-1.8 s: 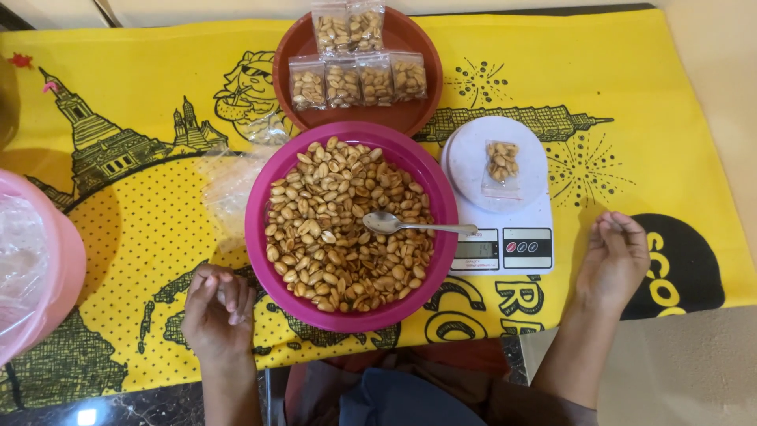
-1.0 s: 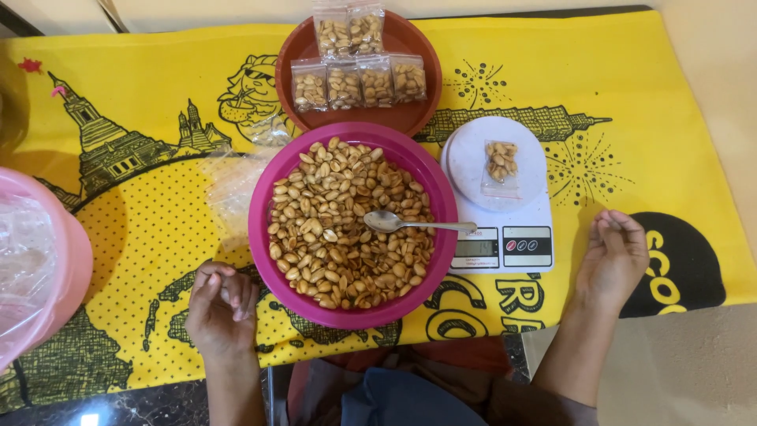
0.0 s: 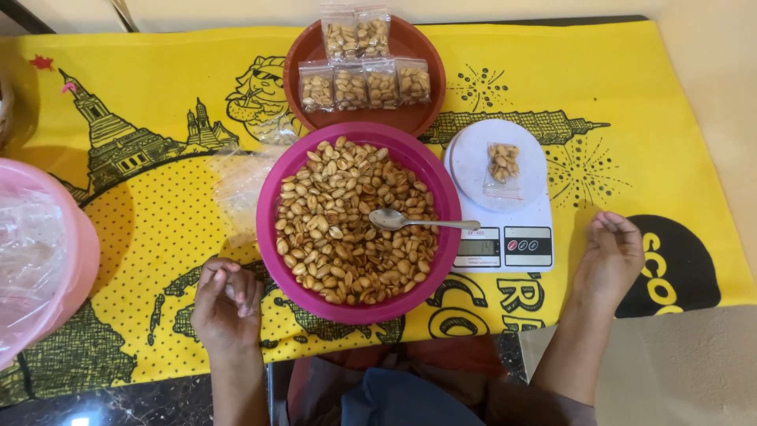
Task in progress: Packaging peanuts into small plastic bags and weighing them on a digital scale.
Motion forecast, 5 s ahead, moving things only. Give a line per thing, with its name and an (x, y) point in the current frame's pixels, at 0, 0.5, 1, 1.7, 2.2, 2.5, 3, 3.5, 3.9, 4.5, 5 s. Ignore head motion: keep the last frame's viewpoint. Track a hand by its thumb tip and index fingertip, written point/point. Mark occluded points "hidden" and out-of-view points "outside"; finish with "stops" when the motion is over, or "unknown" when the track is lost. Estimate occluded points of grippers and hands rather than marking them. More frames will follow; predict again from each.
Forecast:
small clear bag of peanuts: (503, 168) (503, 168) (503, 168) (506, 169) (417, 335) (393, 329) (396, 332) (401, 341) (403, 343) (392, 340) (399, 347)
metal spoon: (419, 222) (419, 222) (419, 222) (419, 222) (419, 222) (417, 220) (492, 254) (456, 320) (460, 296) (463, 250) (396, 227)
left hand: (224, 274)/(235, 270) (223, 273)/(236, 269) (209, 273)/(231, 292) (231, 310)/(233, 303) (420, 346)/(432, 288) (360, 307)/(418, 288) (374, 304)/(422, 284) (387, 307)/(435, 296) (393, 304)/(435, 323) (375, 301)/(426, 306) (390, 308)/(424, 318)
right hand: (599, 220)/(610, 212) (596, 219)/(608, 212) (551, 213)/(570, 204) (521, 197)/(525, 186) (438, 322)/(434, 317) (444, 229)/(459, 208) (555, 256)/(560, 259) (486, 319)/(489, 307) (487, 263)/(488, 265) (507, 232)/(504, 236) (471, 281)/(467, 263)

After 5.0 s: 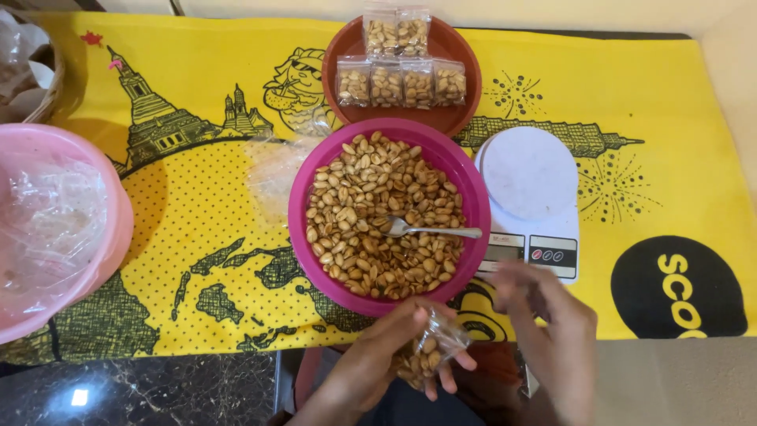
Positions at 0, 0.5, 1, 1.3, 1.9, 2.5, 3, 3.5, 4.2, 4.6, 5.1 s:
small clear bag of peanuts: (427, 348) (541, 265) (523, 181) (524, 182) (524, 182) (524, 182) (525, 189) (441, 359) (426, 340) stops
metal spoon: (431, 230) (431, 230) (431, 230) (431, 230) (431, 230) (431, 230) (431, 230) (431, 230) (431, 234) (510, 257) (481, 340)
left hand: (424, 308)/(455, 321) (450, 321)/(467, 309) (454, 325)/(472, 320) (454, 325)/(476, 329) (464, 337)/(476, 318) (466, 350)/(487, 340) (462, 364)/(483, 337) (418, 369)/(470, 322) (405, 330)/(457, 307) (404, 310)/(454, 312) (413, 313)/(458, 314)
right hand: (505, 289)/(501, 271) (558, 284)/(549, 269) (553, 217)/(548, 194) (590, 241)/(601, 223) (571, 227)/(583, 217) (552, 223)/(562, 208) (551, 216)/(554, 205) (468, 349)/(460, 340) (452, 244)/(463, 235) (569, 267)/(566, 268) (514, 348)/(516, 330)

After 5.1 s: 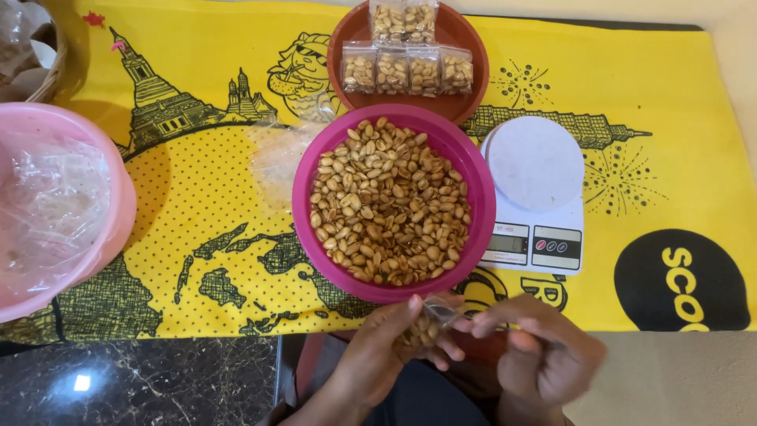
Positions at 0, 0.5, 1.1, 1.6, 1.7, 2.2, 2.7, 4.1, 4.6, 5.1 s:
small clear bag of peanuts: (427, 324) (424, 334) (421, 323) (431, 332) (434, 340) (546, 174) (535, 186) (535, 186) (508, 325) (419, 318)
metal spoon: (485, 323) (491, 296) (491, 239) (433, 213) stops
left hand: (416, 298)/(461, 301) (423, 299)/(463, 318) (411, 288)/(458, 307) (432, 297)/(461, 316) (434, 304)/(454, 318) (462, 337)/(481, 333) (470, 345)/(487, 345) (467, 346)/(486, 355) (436, 350)/(448, 285) (391, 292)/(450, 293)
right hand: (518, 331)/(520, 313) (526, 263)/(524, 264) (525, 225)/(535, 222) (456, 338)/(446, 300) (471, 328)/(461, 319) (561, 185)/(567, 171) (606, 231)/(617, 220) (560, 217)/(565, 207) (536, 304)/(538, 298) (465, 227)/(483, 195)

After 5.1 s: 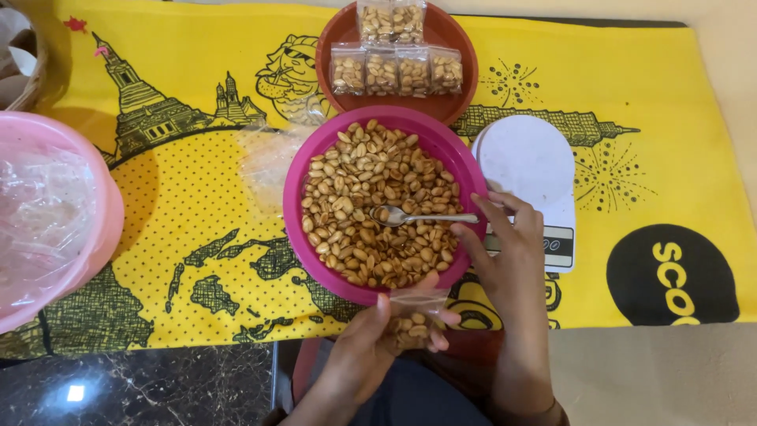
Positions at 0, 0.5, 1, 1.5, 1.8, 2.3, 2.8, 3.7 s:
small clear bag of peanuts: (413, 321) (406, 321) (408, 324) (411, 327) (414, 328) (413, 328) (407, 325) (468, 317)
metal spoon: (423, 217) (456, 218) (516, 301) (474, 302) (472, 296) (478, 285) (498, 263) (432, 215)
left hand: (384, 296)/(443, 294) (387, 294)/(438, 295) (394, 295)/(439, 301) (398, 294)/(444, 309) (404, 294)/(449, 308) (402, 290)/(451, 305) (391, 289)/(439, 309) (448, 339)/(456, 294)
right hand: (457, 228)/(474, 196) (475, 232)/(488, 231) (582, 312)/(597, 312) (505, 285)/(511, 276) (497, 273)/(499, 266) (511, 261)/(512, 257) (540, 236)/(541, 241) (515, 303)/(500, 306)

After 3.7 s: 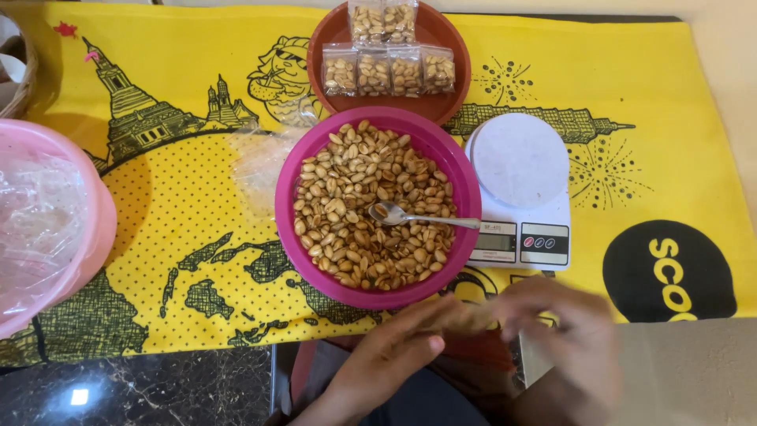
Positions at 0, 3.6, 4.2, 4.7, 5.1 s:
small clear bag of peanuts: (464, 318) (532, 171) (532, 171) (532, 182) (473, 301)
left hand: (443, 341)/(452, 295) outside (368, 411)/(383, 376) (393, 352)/(411, 326) (479, 338)/(468, 267)
right hand: (510, 304)/(495, 308) (618, 225)/(624, 219) (542, 214)/(558, 194) (552, 209)/(551, 198) (503, 279)/(506, 273)

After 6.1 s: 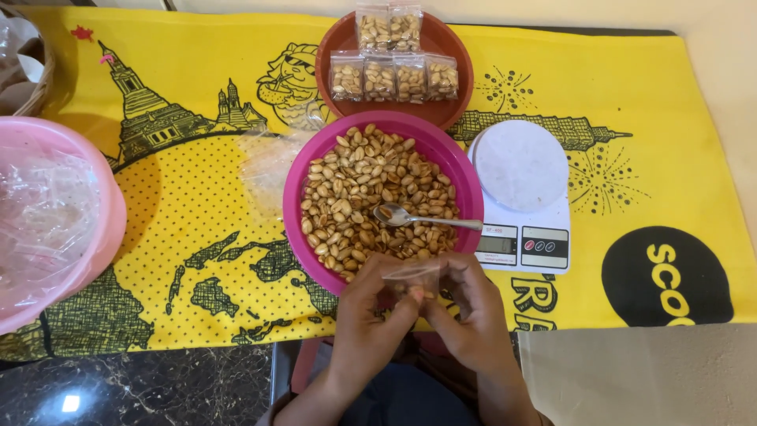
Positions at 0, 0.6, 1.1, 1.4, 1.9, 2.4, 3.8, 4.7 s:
small clear bag of peanuts: (413, 284) (408, 283) (406, 275) (400, 285) (403, 280) (400, 270) (530, 167) (496, 189)
magenta bowl of peanuts: (382, 209) (382, 209) (382, 209) (382, 209) (382, 209) (382, 209) (385, 209) (324, 197)
white digital kitchen scale: (519, 196) (519, 196) (519, 196) (519, 196) (519, 196) (519, 196) (519, 196) (492, 220)
left hand: (419, 287)/(434, 259) (414, 280)/(416, 276) (415, 283)/(402, 248) (420, 284)/(400, 243) (414, 273)/(368, 222) (402, 257)/(362, 212) (300, 223)/(272, 197) (234, 209)/(197, 191)
right hand: (417, 296)/(429, 268) (422, 286)/(438, 261) (431, 280)/(438, 256) (420, 291)/(431, 261) (428, 279)/(434, 262) (428, 276)/(440, 269) (562, 190)/(546, 170) (529, 174)/(526, 156)

